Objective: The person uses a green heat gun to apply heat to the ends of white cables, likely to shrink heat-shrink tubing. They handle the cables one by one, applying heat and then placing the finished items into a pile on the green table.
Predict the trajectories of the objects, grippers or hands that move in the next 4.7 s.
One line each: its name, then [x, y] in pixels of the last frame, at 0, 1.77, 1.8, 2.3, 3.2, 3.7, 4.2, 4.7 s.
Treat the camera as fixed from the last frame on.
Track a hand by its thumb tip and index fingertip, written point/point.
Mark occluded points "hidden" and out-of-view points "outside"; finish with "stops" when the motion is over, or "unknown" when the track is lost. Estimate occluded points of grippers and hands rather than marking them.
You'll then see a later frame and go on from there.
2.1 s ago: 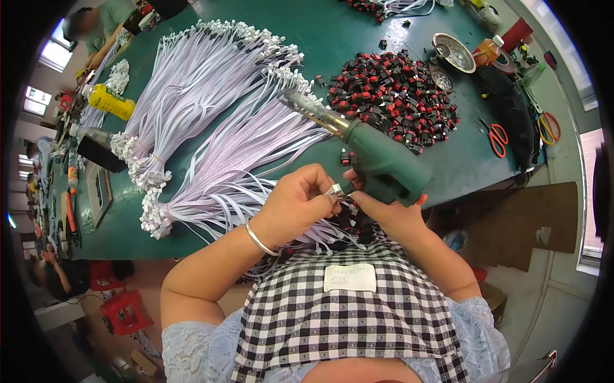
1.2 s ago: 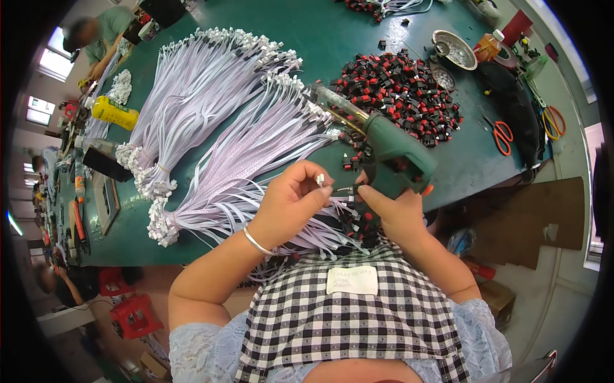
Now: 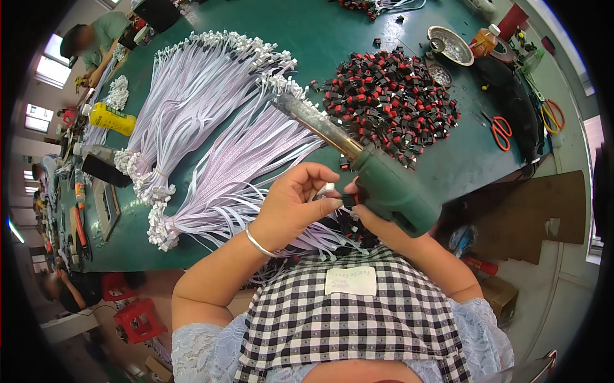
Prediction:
green heat gun: [382, 178] [439, 246] [436, 246] [427, 249] [385, 150] [392, 156] [390, 169] [395, 173]
white cable with connector: [326, 190] [330, 176] [330, 176] [334, 178] [335, 194] [323, 195] [334, 199] [338, 203]
small red and black switch: [351, 199] [354, 170] [353, 170] [353, 174] [355, 191] [359, 197] stops
left hand: [336, 203]/[335, 176] [337, 183]/[332, 181] [337, 183]/[333, 181] [339, 185]/[334, 181] [341, 202]/[335, 198] [333, 210]/[326, 196] [339, 207]/[331, 194] [337, 207]/[333, 199]
right hand: [358, 207]/[354, 180] [420, 228]/[414, 215] [419, 234]/[413, 223] [408, 251]/[413, 236] [361, 198]/[365, 170] [364, 201]/[366, 188] [359, 205]/[361, 190] [358, 208]/[361, 188]

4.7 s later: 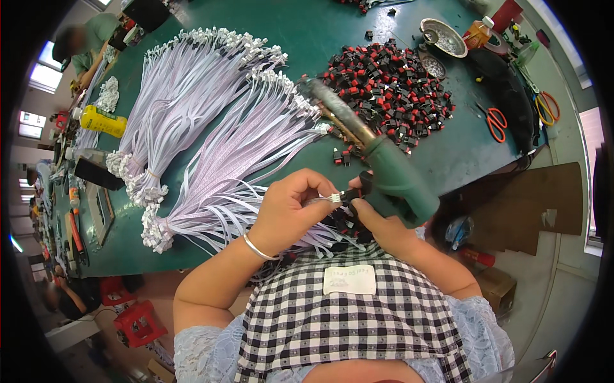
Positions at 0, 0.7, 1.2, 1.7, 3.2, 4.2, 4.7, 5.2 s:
green heat gun: [390, 167] [486, 159] [495, 149] [488, 158] [450, 161] [409, 148] [390, 138] [379, 136]
white cable with connector: hidden hidden hidden hidden [321, 141] [327, 198] [332, 195] [334, 193]
small red and black switch: hidden hidden hidden hidden [404, 186] [366, 194] [353, 192] [350, 188]
left hand: [332, 203]/[327, 194] [328, 207]/[322, 191] [237, 320]/[251, 277] [354, 147]/[362, 141] [302, 157]/[301, 151] [329, 205]/[328, 192] [335, 206]/[330, 202] [335, 202]/[330, 198]
right hand: [353, 203]/[356, 182] [454, 182]/[457, 147] [469, 170]/[468, 137] [461, 181]/[462, 150] [406, 194]/[422, 157] [374, 194]/[381, 157] [360, 179]/[365, 158] [352, 179]/[349, 177]

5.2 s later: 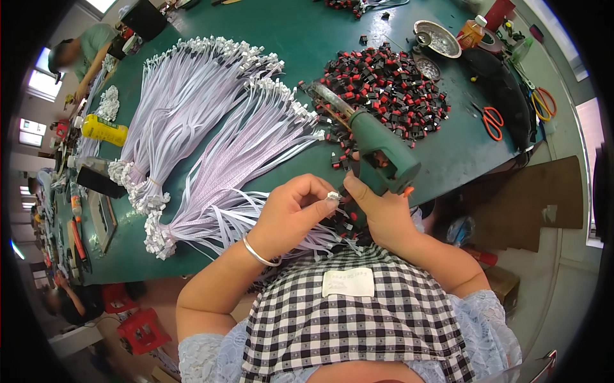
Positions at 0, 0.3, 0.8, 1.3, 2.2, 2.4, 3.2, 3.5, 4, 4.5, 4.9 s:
green heat gun: [374, 140] [373, 136] [375, 137] [370, 138] [428, 240] [422, 242] [417, 240] [439, 208] [396, 145] [417, 239] [416, 239]
white cable with connector: [332, 196] [326, 198] [330, 195] [325, 192] [317, 174] [318, 173] [318, 173] [318, 177] [314, 183] [310, 174] [311, 174]
small red and black switch: [347, 191] [345, 191] [345, 189] [340, 188] [339, 164] [338, 162] [339, 162] [338, 166] [335, 172] [332, 163] [332, 162]
left hand: [334, 205]/[329, 202] [329, 203]/[326, 200] [330, 202]/[325, 199] [328, 198]/[321, 196] [324, 178]/[318, 178] [323, 177]/[316, 177] [324, 178]/[318, 178] [323, 181]/[317, 181] [319, 189]/[312, 188] [317, 177]/[310, 181] [317, 179]/[310, 181]
right hand: [349, 182]/[347, 181] [350, 177]/[346, 180] [350, 176]/[352, 175] [343, 177]/[347, 172] [403, 238]/[401, 219] [397, 234]/[396, 237] [401, 229]/[390, 234] [409, 213]/[401, 199] [372, 188]/[368, 175] [399, 247]/[396, 233] [397, 244]/[389, 229]

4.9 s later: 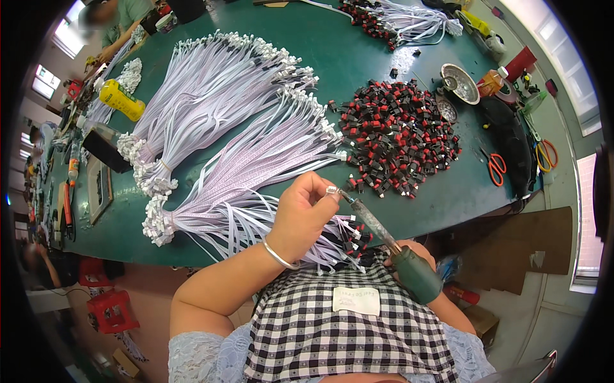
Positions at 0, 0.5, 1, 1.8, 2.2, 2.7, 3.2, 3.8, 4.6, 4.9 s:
green heat gun: [413, 267] [413, 268] [412, 267] [400, 164] [385, 164] [385, 163] [388, 162] [392, 160] [389, 173] [387, 174]
white cable with connector: [332, 191] [333, 189] [333, 190] [331, 203] [333, 209] [333, 210] [333, 214] [332, 217] [328, 211] [325, 208]
small red and black switch: [353, 183] [355, 182] [355, 182] [352, 197] [354, 205] [353, 207] [355, 207] [358, 207] [356, 212] [352, 210]
left hand: [336, 196]/[329, 196] [338, 195]/[331, 195] [338, 196]/[331, 196] [335, 208]/[329, 207] [336, 216]/[330, 213] [336, 217]/[331, 213] unknown
right hand: [393, 269]/[388, 254] [393, 269]/[394, 250] [394, 263]/[388, 253] [378, 209]/[377, 190] [361, 207]/[362, 185] [360, 209]/[362, 185] unknown

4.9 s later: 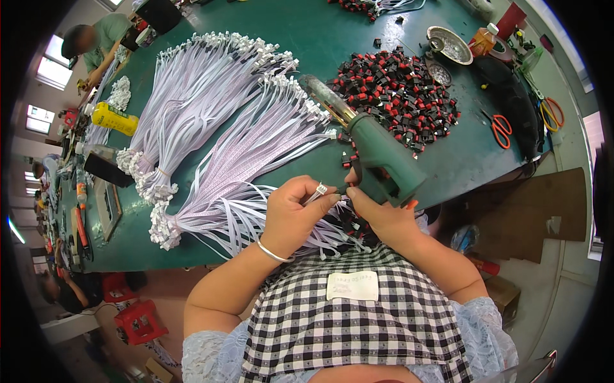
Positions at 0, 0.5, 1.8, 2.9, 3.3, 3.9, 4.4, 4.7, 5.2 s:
green heat gun: [378, 146] [385, 138] [383, 160] [431, 248] [428, 248] [402, 162] [401, 174] [398, 182] [388, 192]
white cable with connector: [319, 191] [324, 184] [338, 196] [336, 182] [336, 182] [343, 198] stops
small red and black switch: [345, 190] [353, 188] [353, 193] [350, 173] [350, 173] [358, 192] [368, 201] [365, 206] [359, 208]
left hand: [331, 201]/[327, 198] [333, 194]/[326, 180] [340, 201]/[336, 202] [336, 192]/[331, 191] [336, 192]/[331, 192] [343, 205]/[337, 205] [337, 215]/[333, 200] [344, 215]/[341, 207] [347, 214]/[340, 210]
right hand: [351, 193]/[352, 178] [358, 181]/[362, 174] [356, 197]/[356, 178] [410, 252]/[413, 233] [407, 253]/[409, 233] [377, 199]/[379, 173] [365, 210]/[369, 194] [367, 214]/[368, 195] [358, 220]/[360, 200]

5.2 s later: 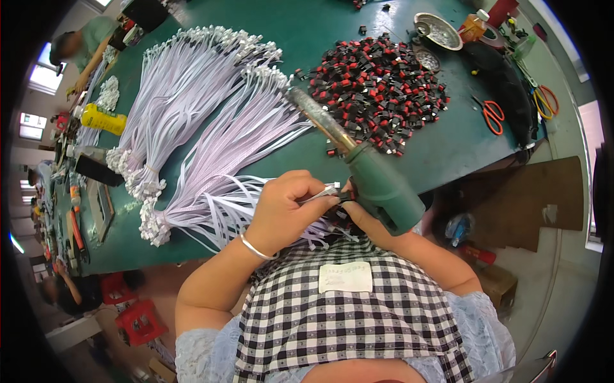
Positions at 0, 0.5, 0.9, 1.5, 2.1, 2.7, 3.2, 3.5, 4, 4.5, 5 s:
green heat gun: [374, 179] [406, 108] [352, 114] [410, 138] [431, 154] [447, 137] [394, 131] [387, 131] [366, 128] [380, 130] [418, 237]
white cable with connector: [326, 191] [337, 229] hidden hidden hidden hidden hidden hidden hidden hidden hidden
white cable with connector: hidden hidden hidden hidden hidden [301, 111] [327, 185] [318, 181] [319, 180] [319, 172] [310, 157]
small red and black switch: [345, 196] [353, 229] hidden hidden hidden hidden hidden hidden hidden hidden hidden
small red and black switch: hidden hidden hidden [366, 167] [387, 169] [397, 168] [362, 178] [355, 180] [343, 181] [344, 173] [335, 154]
left hand: [331, 202]/[325, 198] [334, 233]/[335, 226] [309, 211]/[313, 189] [355, 165]/[363, 157] [338, 164]/[335, 159] [298, 117]/[294, 114] [314, 195]/[322, 176] [316, 189]/[324, 185] [323, 191]/[318, 188] [326, 184]/[322, 180] [323, 161]/[320, 166]
right hand: [344, 209]/[346, 189] [407, 124]/[417, 98] [372, 122]/[370, 96] [372, 173]/[386, 146] [388, 178]/[398, 150] [404, 171]/[417, 139] [368, 182]/[370, 158] [360, 182]/[361, 166] [349, 182]/[349, 163] [360, 173]/[361, 153] [402, 236]/[403, 221]

